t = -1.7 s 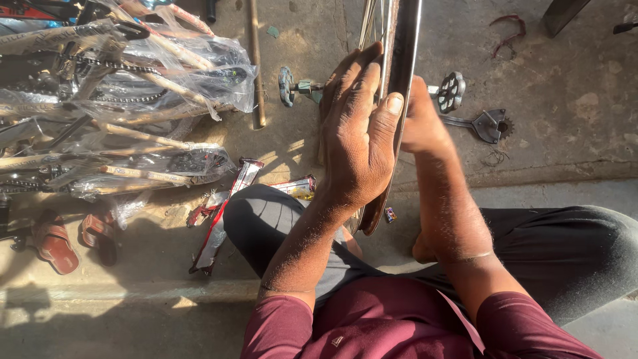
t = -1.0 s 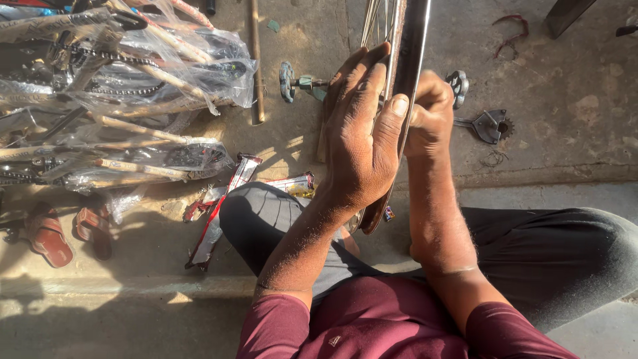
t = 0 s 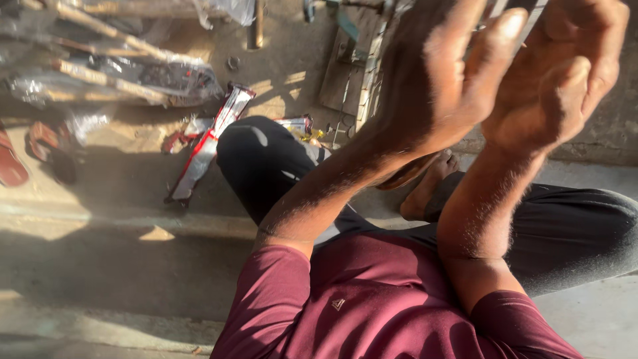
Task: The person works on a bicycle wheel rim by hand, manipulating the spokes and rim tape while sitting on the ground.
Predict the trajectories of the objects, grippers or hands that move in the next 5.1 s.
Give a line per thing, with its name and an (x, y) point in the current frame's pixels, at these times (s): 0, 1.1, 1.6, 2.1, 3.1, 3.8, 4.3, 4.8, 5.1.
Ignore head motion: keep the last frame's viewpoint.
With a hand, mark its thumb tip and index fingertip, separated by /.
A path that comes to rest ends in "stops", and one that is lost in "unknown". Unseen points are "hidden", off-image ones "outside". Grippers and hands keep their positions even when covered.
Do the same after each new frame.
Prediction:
spoked bicycle wheel: (449, 60) (480, 25) outside outside (492, 3) outside outside outside (473, 5)
round metal spoke wrench: hidden hidden (249, 46) (545, 43) hidden hidden hidden hidden hidden
left hand: (514, 19)/outside (249, 75)/(245, 72) (253, 60)/(252, 52) (511, 68)/(530, 69) (506, 10)/outside (484, 9)/outside outside (483, 7)/outside (478, 12)/outside
right hand: (575, 59)/(556, 34) (565, 137)/(544, 85) (522, 16)/outside (583, 46)/(522, 22) (478, 40)/(465, 8) (432, 43)/(444, 12) (446, 17)/outside (482, 43)/(473, 25) (423, 28)/outside

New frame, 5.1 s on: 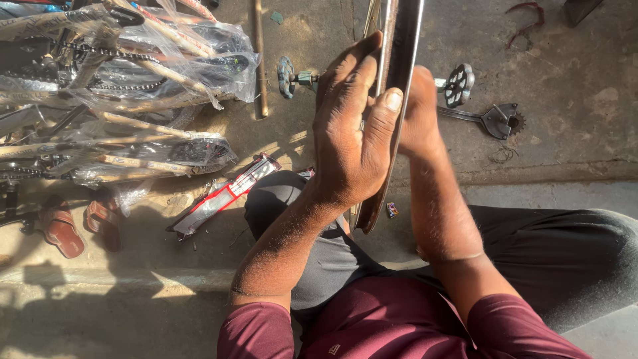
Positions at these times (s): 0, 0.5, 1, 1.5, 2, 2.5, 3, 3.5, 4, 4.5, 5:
left hand: (391, 95)/(379, 55) (394, 98)/(382, 59) (391, 99)/(379, 61) (388, 101)/(376, 65) (390, 104)/(378, 67) (390, 101)/(376, 65) (386, 101)/(374, 65) (390, 104)/(378, 68) (386, 102)/(374, 75) stops
right hand: (368, 99)/(369, 78) (375, 100)/(386, 77) (374, 99)/(383, 81) (376, 105)/(387, 84) (387, 125)/(396, 104) (387, 126)/(374, 86) (374, 103)/(386, 84) (403, 121)/(381, 97) (389, 120)/(390, 88) (406, 129)/(378, 102) (371, 108)/(390, 93)

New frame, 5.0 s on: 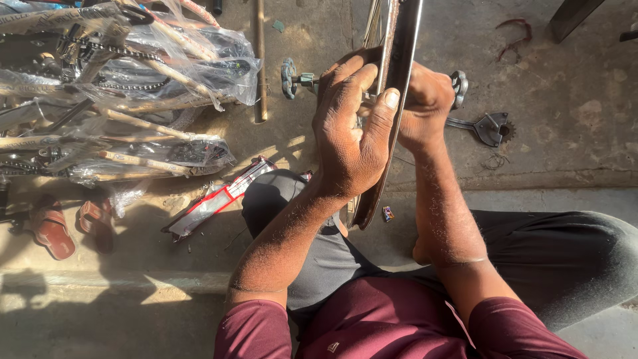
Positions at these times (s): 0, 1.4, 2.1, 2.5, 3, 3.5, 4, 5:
spoked bicycle wheel: (393, 84) (404, 87) (392, 87) (382, 109) (373, 132) (373, 132) (373, 132) (376, 139)
round metal spoke wrench: hidden hidden (425, 50) (465, 88) (413, 122) (384, 141) hidden hidden
left hand: (392, 94)/(377, 67) (404, 96)/(393, 71) (402, 35)/(396, 5) unknown
right hand: (373, 102)/(391, 89) (394, 113)/(402, 89) (430, 70)/(423, 65) (470, 93)/(463, 90) (421, 92)/(422, 99) (379, 137)/(381, 135) (379, 136)/(377, 137) (383, 142)/(379, 134)

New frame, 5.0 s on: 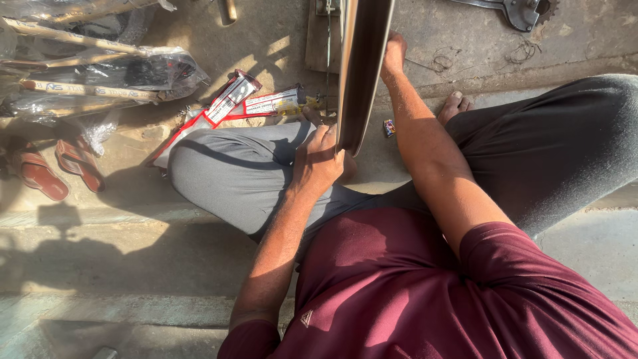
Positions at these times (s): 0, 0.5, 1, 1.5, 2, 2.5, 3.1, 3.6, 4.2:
spoked bicycle wheel: (363, 50) (364, 50) (358, 49) (356, 37) (358, 47) (346, 60) (361, 50) (354, 54) (343, 64)
left hand: (337, 145)/(340, 128) (338, 144)/(338, 125) (336, 145)/(335, 142) (327, 141)/(312, 119) (345, 133)/(330, 133) (341, 148)/(335, 139) (345, 148)/(333, 144) (340, 148)/(333, 150) (339, 151)/(337, 148)
right hand: (380, 46)/(374, 34) (381, 39)/(376, 37) (379, 43)/(373, 27) (372, 44)/(366, 40) (375, 41)/(369, 39) (370, 38)/(372, 42) (356, 41)/(368, 47) stops

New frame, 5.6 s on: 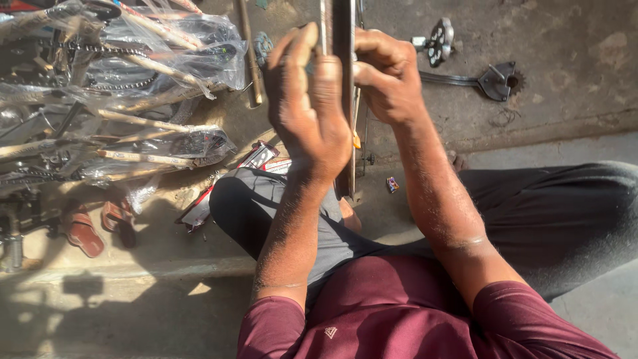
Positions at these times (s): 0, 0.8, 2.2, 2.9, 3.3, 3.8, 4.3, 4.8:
spoked bicycle wheel: (342, 70) (359, 67) (366, 68) (360, 74) (349, 125) (342, 135) (331, 141) (327, 140)
round metal spoke wrench: hidden hidden hidden hidden hidden (383, 124) (360, 150) hidden
left hand: (325, 64)/(313, 37) (314, 85)/(334, 77) (355, 166)/(351, 164) (357, 164)/(356, 157) (339, 149)/(348, 152) (343, 160)/(348, 156) (338, 150)/(335, 139) (339, 156)/(338, 145)
right hand: (346, 68)/(337, 46) (345, 69)/(379, 82) (372, 160)/(368, 145) (364, 168)/(360, 162) (358, 176)/(356, 167) (387, 132)/(379, 119) (361, 150)/(361, 142) (352, 159)/(350, 151)

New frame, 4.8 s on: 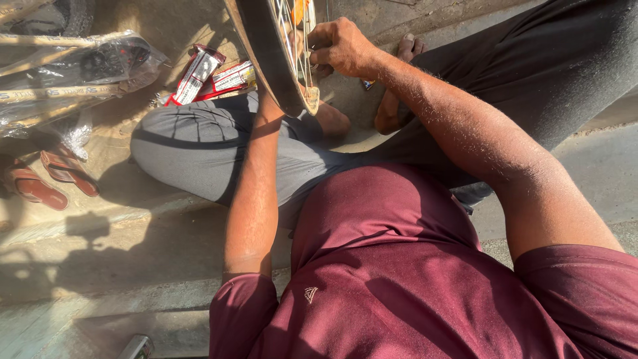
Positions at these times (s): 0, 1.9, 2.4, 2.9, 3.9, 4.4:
spoked bicycle wheel: (274, 35) (297, 18) (291, 20) (284, 21) (305, 23) (301, 21)
right hand: (312, 58)/(307, 47) (336, 18)/(333, 13) (314, 20)/(312, 25) (310, 33)/(302, 30) outside outside

